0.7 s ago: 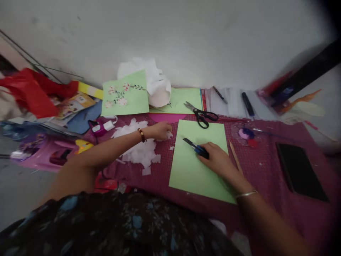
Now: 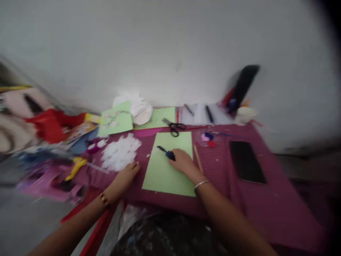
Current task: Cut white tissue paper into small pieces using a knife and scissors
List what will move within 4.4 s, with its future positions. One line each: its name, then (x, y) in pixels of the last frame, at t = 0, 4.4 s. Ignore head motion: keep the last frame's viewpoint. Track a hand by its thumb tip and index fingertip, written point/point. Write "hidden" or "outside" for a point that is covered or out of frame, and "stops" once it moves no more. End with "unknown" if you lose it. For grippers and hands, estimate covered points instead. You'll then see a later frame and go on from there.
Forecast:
blue-handled utility knife: (168, 154) (179, 117)
wooden stick: (198, 159) (187, 152)
left hand: (134, 172)/(143, 167) (74, 168)/(79, 172)
right hand: (172, 160)/(173, 157) (186, 157)/(185, 155)

